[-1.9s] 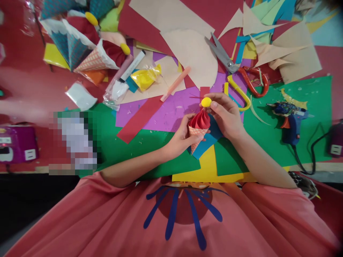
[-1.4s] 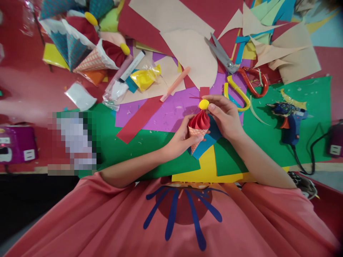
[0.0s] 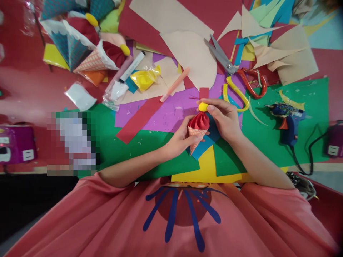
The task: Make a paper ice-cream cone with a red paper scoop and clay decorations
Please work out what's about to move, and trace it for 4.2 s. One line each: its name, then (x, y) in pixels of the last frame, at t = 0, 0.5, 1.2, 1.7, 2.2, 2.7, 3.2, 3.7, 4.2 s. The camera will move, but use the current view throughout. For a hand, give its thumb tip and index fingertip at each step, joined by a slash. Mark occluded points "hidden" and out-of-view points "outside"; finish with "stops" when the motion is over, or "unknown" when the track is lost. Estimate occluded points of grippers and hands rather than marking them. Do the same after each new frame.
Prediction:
orange checked paper cone with red scoop: (197, 131) (197, 131) (196, 131) (196, 130) (190, 120) (204, 121) stops
yellow clay ball: (203, 107) (202, 107) (201, 108) (201, 107) (186, 97) (186, 110) stops
right hand: (207, 107)/(201, 100) (205, 108)/(199, 101) (204, 108)/(198, 104) (213, 103)/(199, 100) (202, 126)/(190, 106) (202, 126)/(190, 115) (204, 127)/(191, 117) (205, 124)/(191, 117) (203, 125)/(191, 114)

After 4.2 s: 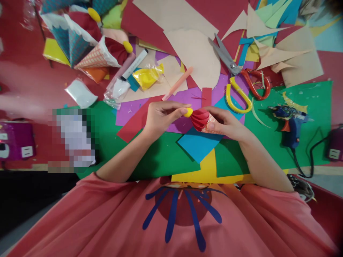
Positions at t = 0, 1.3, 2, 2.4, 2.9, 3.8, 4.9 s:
orange checked paper cone with red scoop: (206, 123) (203, 120) (201, 124) (198, 129) (196, 131) (195, 128) (205, 125)
yellow clay ball: (188, 112) (189, 108) (187, 110) (183, 113) (181, 116) (180, 113) (184, 112)
left hand: (189, 109)/(192, 106) (185, 107)/(188, 100) (176, 106)/(190, 96) (177, 107)/(189, 104) (180, 106)/(187, 108) (177, 97)/(189, 112) (188, 119)/(188, 107)
right hand: (206, 125)/(193, 114) (196, 134)/(194, 108) (198, 135)/(192, 111) (200, 135)/(187, 117) (200, 134)/(182, 121) (198, 128)/(185, 119) (212, 118)/(192, 116)

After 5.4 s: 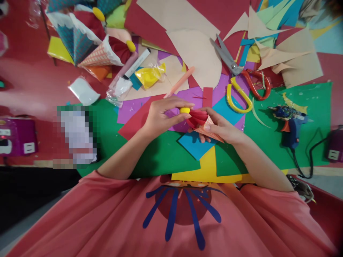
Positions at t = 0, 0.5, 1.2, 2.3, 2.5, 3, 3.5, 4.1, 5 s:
orange checked paper cone with red scoop: (203, 124) (203, 124) (201, 125) (194, 126) (193, 124) (189, 132) (187, 134) (188, 132) (190, 130)
yellow clay ball: (185, 110) (188, 107) (188, 108) (192, 102) (196, 99) (188, 109) (185, 113) (184, 112) (187, 108)
left hand: (191, 116)/(194, 105) (191, 116)/(192, 99) (188, 110)/(192, 102) (186, 106)/(194, 90) (188, 111)/(194, 92) (188, 102)/(190, 106) (188, 104)/(183, 110) (187, 99)/(186, 108) (190, 108)/(195, 103)
right hand: (202, 126)/(195, 117) (201, 127)/(195, 113) (203, 124)/(192, 115) (202, 121)/(188, 117) (200, 121)/(188, 116) (194, 131)/(187, 121) (192, 134)/(186, 125) (190, 134)/(190, 123) (195, 130)/(190, 121)

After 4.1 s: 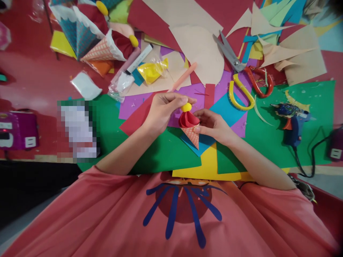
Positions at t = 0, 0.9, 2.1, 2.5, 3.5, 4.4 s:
orange checked paper cone with red scoop: (190, 128) (193, 126) (193, 125) (202, 107) (197, 106) (198, 113)
yellow clay ball: (186, 107) (190, 103) (191, 101) (203, 80) (205, 82) (213, 94)
left hand: (189, 94)/(188, 103) (193, 102)/(197, 98) (186, 89)/(201, 92) (199, 111)/(198, 95) (200, 112)/(197, 96) (203, 118)/(201, 103)
right hand: (192, 129)/(192, 119) (198, 125)/(192, 117) (199, 123)/(193, 116) (210, 102)/(202, 100) (204, 113)/(205, 102) (218, 110)/(218, 88)

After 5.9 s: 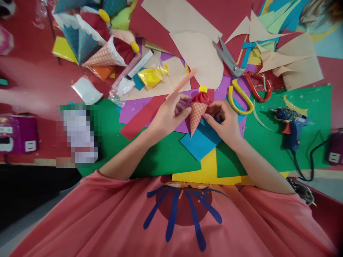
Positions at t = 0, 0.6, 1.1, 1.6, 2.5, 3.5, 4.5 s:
orange checked paper cone with red scoop: (198, 111) (199, 110) (209, 90) stops
yellow clay ball: (203, 89) (204, 89) (210, 69) stops
small clear plastic bag: hidden (125, 89) (193, 109) (196, 112) (198, 112) (200, 114) (199, 117)
white clay lump: (126, 86) (127, 84) (188, 106) (191, 112) (193, 110) (198, 113) (203, 119)
left hand: (190, 106)/(189, 99) (131, 85)/(120, 85) (195, 105)/(186, 100) (196, 106)/(182, 109) (197, 108)/(188, 105) (196, 111)/(190, 106) (197, 111)/(192, 111)
right hand: (202, 113)/(208, 111) (196, 127)/(189, 124) (201, 122)/(203, 111) (209, 114)/(210, 103) (204, 116)/(201, 113) (207, 117)/(204, 115) (200, 123)/(198, 116)

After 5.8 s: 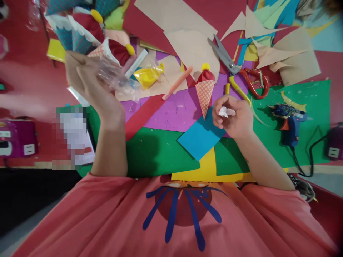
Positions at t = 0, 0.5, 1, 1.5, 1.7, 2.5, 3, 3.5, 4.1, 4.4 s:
white clay lump: (226, 112) (216, 111) (206, 110) (197, 109) (192, 106) (196, 119) (199, 117) (201, 115) (200, 118) (200, 119)
right hand: (225, 100)/(219, 110) (223, 90)/(227, 118) (214, 89)/(222, 116) (226, 92)/(198, 105) (218, 101)/(196, 106) (196, 124)/(192, 115) (198, 119)/(197, 115) (197, 122)/(195, 113) (197, 126)/(196, 111) (200, 122)/(198, 117)

